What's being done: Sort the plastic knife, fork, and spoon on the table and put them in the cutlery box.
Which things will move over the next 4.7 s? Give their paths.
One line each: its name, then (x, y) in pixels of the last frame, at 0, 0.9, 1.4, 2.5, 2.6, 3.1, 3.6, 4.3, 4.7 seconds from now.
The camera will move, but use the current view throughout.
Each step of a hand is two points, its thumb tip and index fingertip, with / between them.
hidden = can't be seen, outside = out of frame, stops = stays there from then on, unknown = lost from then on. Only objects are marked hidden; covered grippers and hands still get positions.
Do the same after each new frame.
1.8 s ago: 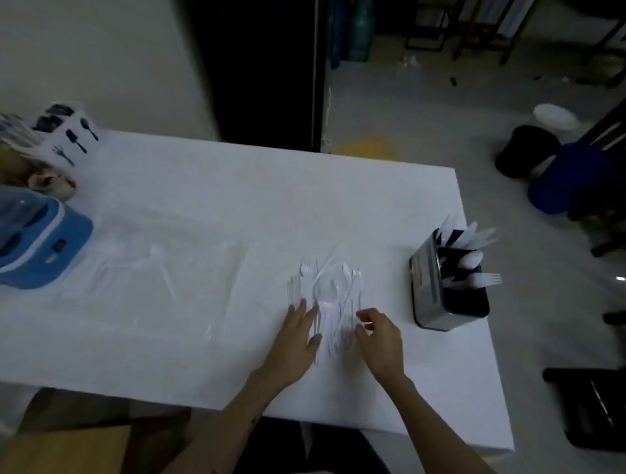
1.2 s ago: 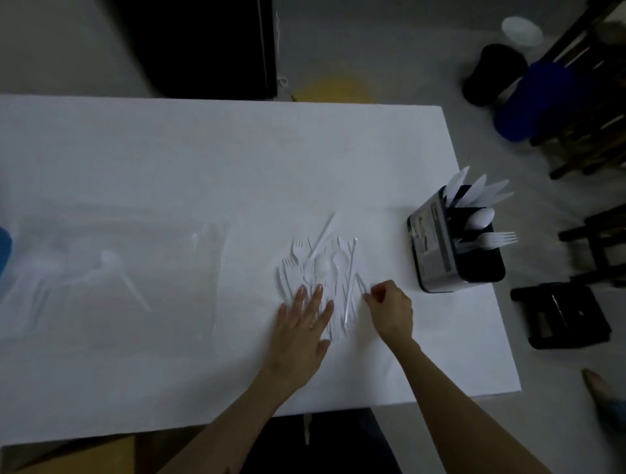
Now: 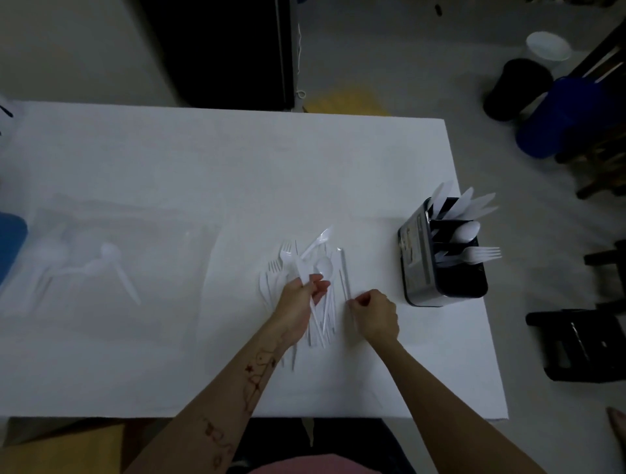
bunch of white plastic knives: (307, 288) (305, 295) (299, 299) (295, 296) (293, 295) (302, 284) (286, 289) (289, 288) (287, 295)
left hand: (317, 284)/(324, 280) (308, 285)/(315, 283) (298, 277)/(303, 279) (294, 279)/(302, 278) (291, 278)/(299, 281) (311, 278)/(315, 279) (288, 276)/(294, 280) (291, 271)/(299, 279) (290, 277)/(299, 282)
right hand: (352, 299)/(358, 302) (355, 304)/(362, 307) (338, 301)/(340, 308) (339, 296)/(344, 301) (335, 301)/(342, 304) (336, 300)/(339, 302) (333, 300)/(343, 305) (333, 305)/(342, 309) (336, 306)/(348, 305)

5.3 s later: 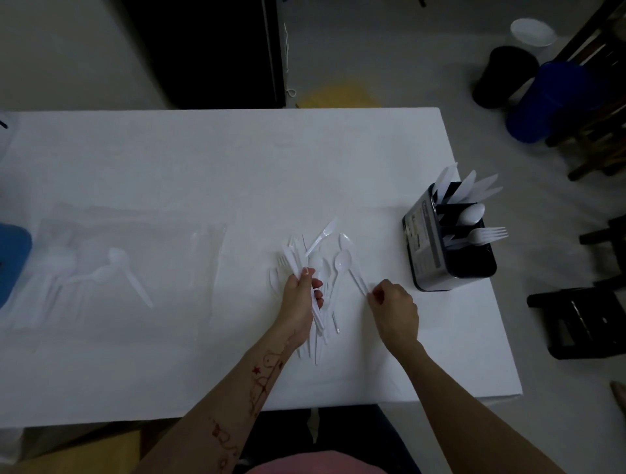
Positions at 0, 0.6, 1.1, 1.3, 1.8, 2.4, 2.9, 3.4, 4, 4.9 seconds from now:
bunch of white plastic knives: (305, 285) (311, 283) (317, 275) (322, 278) (318, 277) (318, 270) (312, 272) (278, 283) (287, 288) (292, 290)
white plastic knife: (356, 269) (363, 269) (341, 266) (330, 281) hidden hidden hidden hidden hidden hidden
white plastic spoon: hidden hidden hidden hidden hidden hidden (338, 267) (331, 271) (367, 262) (372, 260)
white plastic spoon: hidden hidden hidden hidden hidden hidden hidden (315, 275) (357, 278) hidden
left hand: (306, 269)/(316, 271) (313, 268)/(322, 270) (324, 268)/(326, 264) (324, 262)/(327, 260) (329, 272)/(331, 270) (321, 259)/(323, 261) (315, 261)/(318, 264) (279, 268)/(278, 269) (291, 275)/(290, 277) (300, 278)/(298, 277)
right hand: (370, 294)/(376, 298) (375, 289)/(376, 286) (356, 288)/(360, 287) (346, 292)/(345, 289) (373, 284)/(377, 285) (360, 282)/(364, 289) (349, 283)/(353, 287) (315, 285)/(334, 288) (357, 273)/(374, 272) (337, 303)/(347, 301)

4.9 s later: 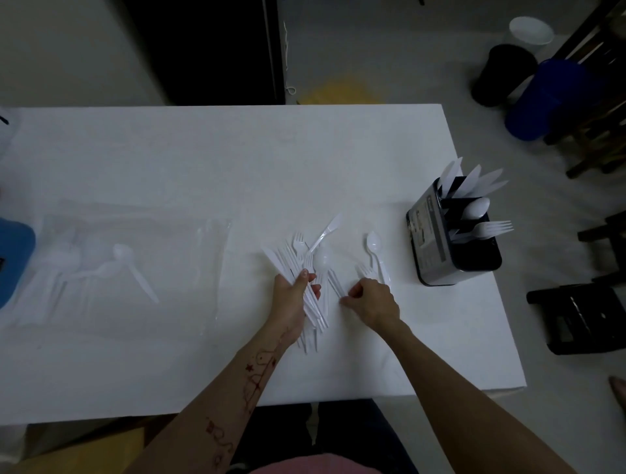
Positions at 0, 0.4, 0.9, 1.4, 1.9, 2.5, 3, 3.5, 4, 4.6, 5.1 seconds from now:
bunch of white plastic knives: (298, 285) (313, 278) (301, 280) (303, 280) (307, 274) (288, 264) (272, 274) (299, 267) (398, 185) (499, 136) (485, 147)
white plastic knife: (324, 236) (324, 236) (324, 236) (324, 236) (324, 236) (324, 236) (327, 229) (310, 276) hidden hidden hidden
white plastic knife: (337, 286) (340, 260) (324, 292) hidden hidden hidden hidden hidden hidden hidden hidden
white plastic knife: hidden hidden (335, 286) (344, 281) (327, 257) (304, 272) hidden hidden hidden hidden hidden
left hand: (306, 273)/(303, 273) (324, 272)/(317, 271) (309, 271)/(301, 273) (320, 273)/(310, 271) (316, 265)/(309, 259) (299, 253)/(294, 256) (276, 262)/(275, 262) (303, 260)/(302, 255) (411, 188)/(401, 173) (504, 140)/(497, 131) (489, 156)/(478, 151)
right hand: (342, 298)/(352, 296) (352, 288)/(359, 287) (339, 284)/(341, 288) (356, 287)/(359, 284) (352, 286)/(355, 289) (324, 284)/(325, 282) (324, 237)/(326, 244) (325, 283)/(325, 283) (430, 182)/(436, 172) (514, 140)/(517, 132) (499, 156)/(500, 149)

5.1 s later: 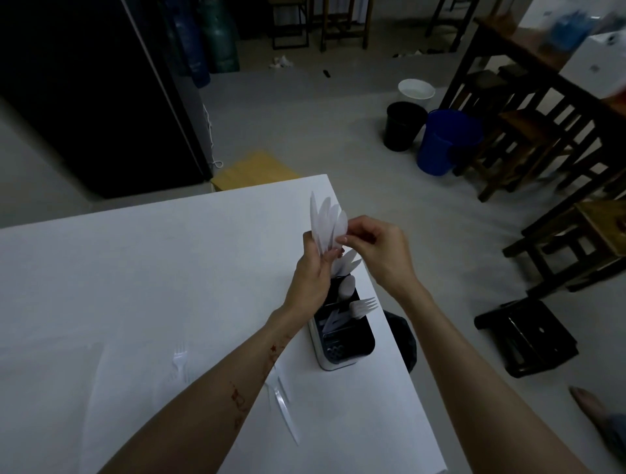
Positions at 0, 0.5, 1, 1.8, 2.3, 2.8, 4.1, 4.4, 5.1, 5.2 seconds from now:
bunch of white plastic knives: (328, 235) (331, 247) (329, 258) (322, 258) (329, 262) (321, 266) (328, 263) stops
white plastic spoon: hidden hidden hidden hidden hidden hidden (210, 385) (229, 409) (225, 381) (229, 375)
left hand: (333, 243)/(325, 238) (339, 253)/(329, 250) (334, 278)/(324, 264) (313, 259)/(313, 257) (317, 277)/(318, 260) (253, 301)/(256, 281) (204, 459)/(199, 411) (200, 456)/(196, 414) (192, 464)/(189, 420) (190, 463)/(186, 420)
right hand: (342, 241)/(340, 235) (339, 250)/(334, 234) (339, 262)/(344, 256) (336, 258)/(339, 254) (337, 259)/(331, 247) (305, 271)/(298, 251) (232, 391)/(247, 393) (225, 400)/(239, 405) (231, 394)/(237, 403) (241, 393)/(244, 401)

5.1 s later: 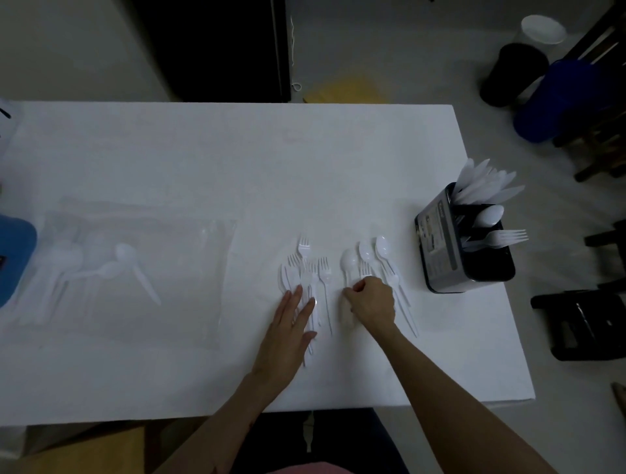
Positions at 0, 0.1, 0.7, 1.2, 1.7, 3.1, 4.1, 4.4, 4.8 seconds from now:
white plastic fork: (326, 288) (326, 288) (337, 276) (344, 278) stops
white plastic fork: hidden hidden (314, 290) (330, 287) (340, 278) stops
white plastic fork: (304, 257) (304, 257) (304, 257) (304, 257) (302, 263) (319, 259) stops
left hand: (312, 334)/(313, 300) (312, 332)/(311, 299) (301, 328)/(301, 305) (293, 319)/(286, 320) (274, 316)/(271, 309) (274, 313)/(265, 316) (268, 297)/(272, 294) (261, 302)/(261, 301) (267, 291)/(275, 290)
right hand: (347, 290)/(352, 297) (356, 290)/(360, 297) (340, 291)/(349, 293) (326, 291)/(334, 297) (302, 294)/(315, 300) (306, 309)/(315, 313) (286, 313)/(289, 312) (299, 311)/(307, 311) (284, 318)/(290, 318)

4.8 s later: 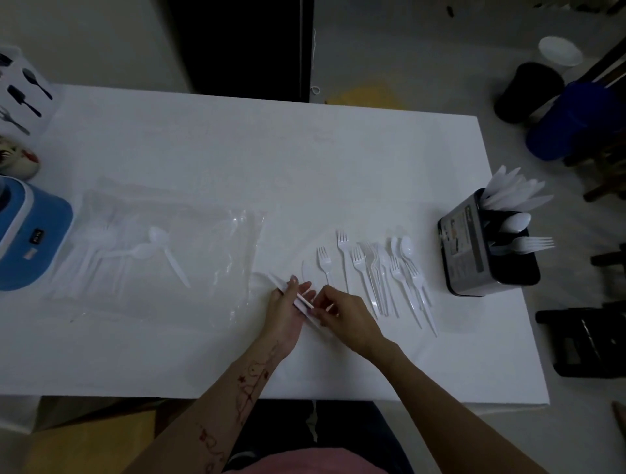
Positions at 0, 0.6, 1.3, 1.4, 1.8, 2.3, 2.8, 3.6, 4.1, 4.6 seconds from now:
small bunch of white plastic knives: (297, 300) (289, 311) (417, 203) (452, 172) (486, 160) (497, 189) (498, 189) (499, 183) stops
left hand: (296, 281)/(303, 281) (294, 296)/(294, 290) (426, 192)/(432, 189) (463, 162)/(472, 161) (506, 156)/(506, 156) (502, 188)/(499, 189) (494, 207)/(501, 185) (361, 298)/(363, 278) (357, 300)/(361, 279) (367, 280)/(369, 265)
right hand: (312, 309)/(318, 309) (326, 296)/(334, 297) (466, 232)/(461, 230) (507, 212)/(501, 208) (534, 195)/(525, 188) (530, 201)/(531, 191) (519, 214)/(521, 187) (416, 289)/(418, 273) (409, 280)/(413, 280) (416, 275)/(421, 282)

